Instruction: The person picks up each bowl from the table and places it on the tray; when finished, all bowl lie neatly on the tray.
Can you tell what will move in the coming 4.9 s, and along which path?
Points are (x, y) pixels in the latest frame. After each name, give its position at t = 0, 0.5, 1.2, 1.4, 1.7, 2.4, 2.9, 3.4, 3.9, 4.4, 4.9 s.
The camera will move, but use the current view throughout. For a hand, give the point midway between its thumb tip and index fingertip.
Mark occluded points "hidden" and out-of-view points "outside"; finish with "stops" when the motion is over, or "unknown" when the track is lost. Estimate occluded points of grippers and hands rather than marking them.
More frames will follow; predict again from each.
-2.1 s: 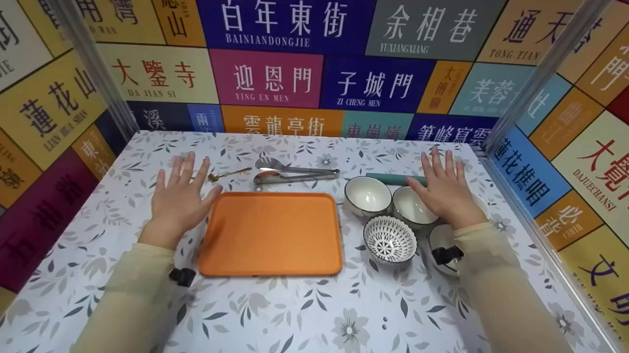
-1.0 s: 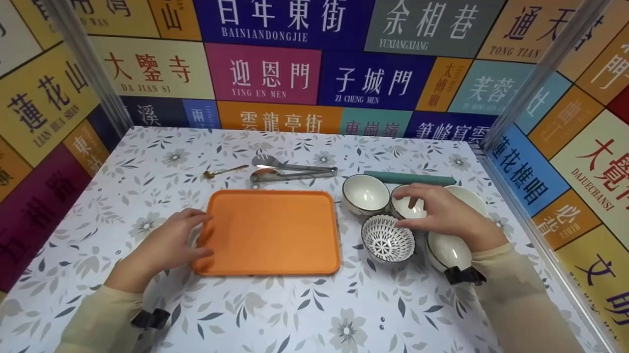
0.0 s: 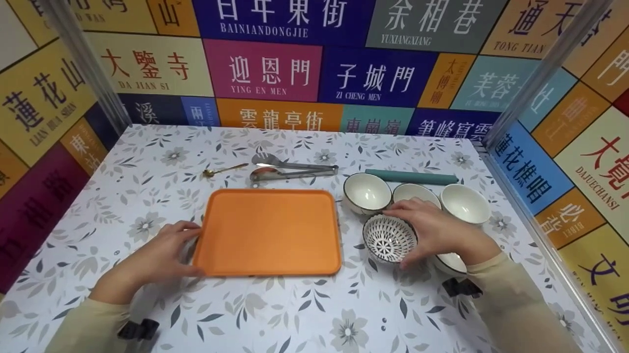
black-and-white patterned bowl: (389, 239) (384, 239) (327, 236) (301, 229) (266, 226) (223, 208) (214, 201) stops
right hand: (397, 235) (394, 234) (335, 230) (310, 223) (276, 220) (234, 203) (224, 196) (235, 189) (277, 192) (329, 195) (364, 187)

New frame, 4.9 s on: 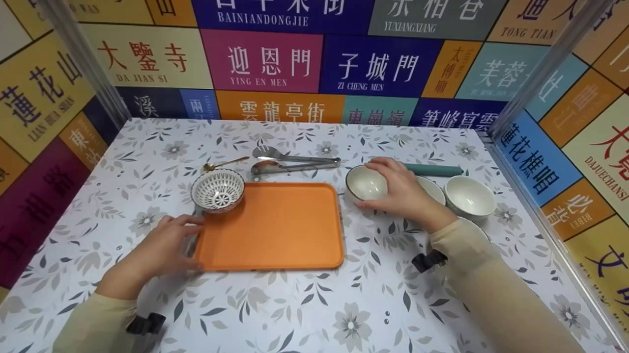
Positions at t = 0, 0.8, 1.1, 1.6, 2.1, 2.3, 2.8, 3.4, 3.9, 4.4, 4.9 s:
dark-rimmed cream bowl: (370, 185) (370, 185) (367, 185) (346, 186) (293, 211) (273, 221) (233, 239) (220, 243) stops
right hand: (367, 180) (376, 183) (375, 182) (354, 183) (302, 207) (282, 217) (245, 233) (231, 239) (269, 231) (330, 218) (372, 197)

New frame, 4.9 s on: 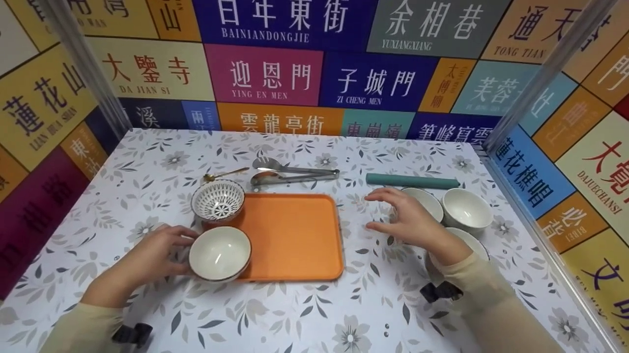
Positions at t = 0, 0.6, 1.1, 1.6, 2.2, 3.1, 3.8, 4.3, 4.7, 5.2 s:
dark-rimmed cream bowl: (422, 206) (422, 206) (418, 210) (413, 211) (375, 211) (279, 218) (271, 219) stops
right hand: (371, 209) (412, 202) (423, 206) (422, 206) (383, 206) (290, 214) (291, 215) (360, 219) (406, 221) (438, 234)

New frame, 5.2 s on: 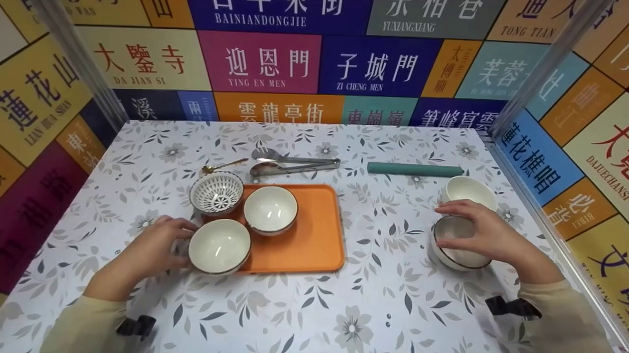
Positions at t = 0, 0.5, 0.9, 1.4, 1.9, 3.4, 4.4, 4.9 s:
dark-rimmed cream bowl: (461, 243) (461, 243) (463, 244) (442, 235) (373, 209) (320, 193) stops
right hand: (441, 223) (465, 235) (470, 240) (447, 229) (381, 204) (371, 189) (478, 187) (480, 193)

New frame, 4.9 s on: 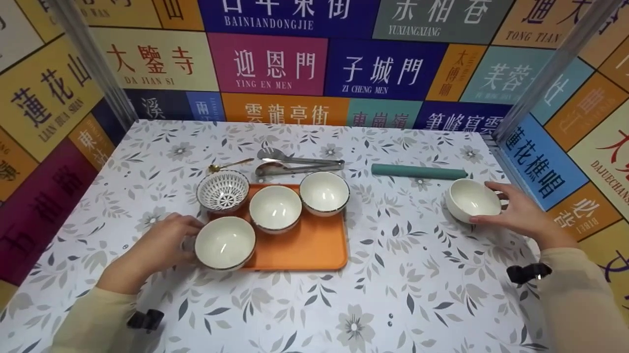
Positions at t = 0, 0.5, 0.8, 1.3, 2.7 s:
plain cream bowl: (473, 201) (468, 202) (448, 206) (387, 218) (321, 241)
right hand: (484, 196) (477, 195) (456, 199) (398, 214) (332, 238)

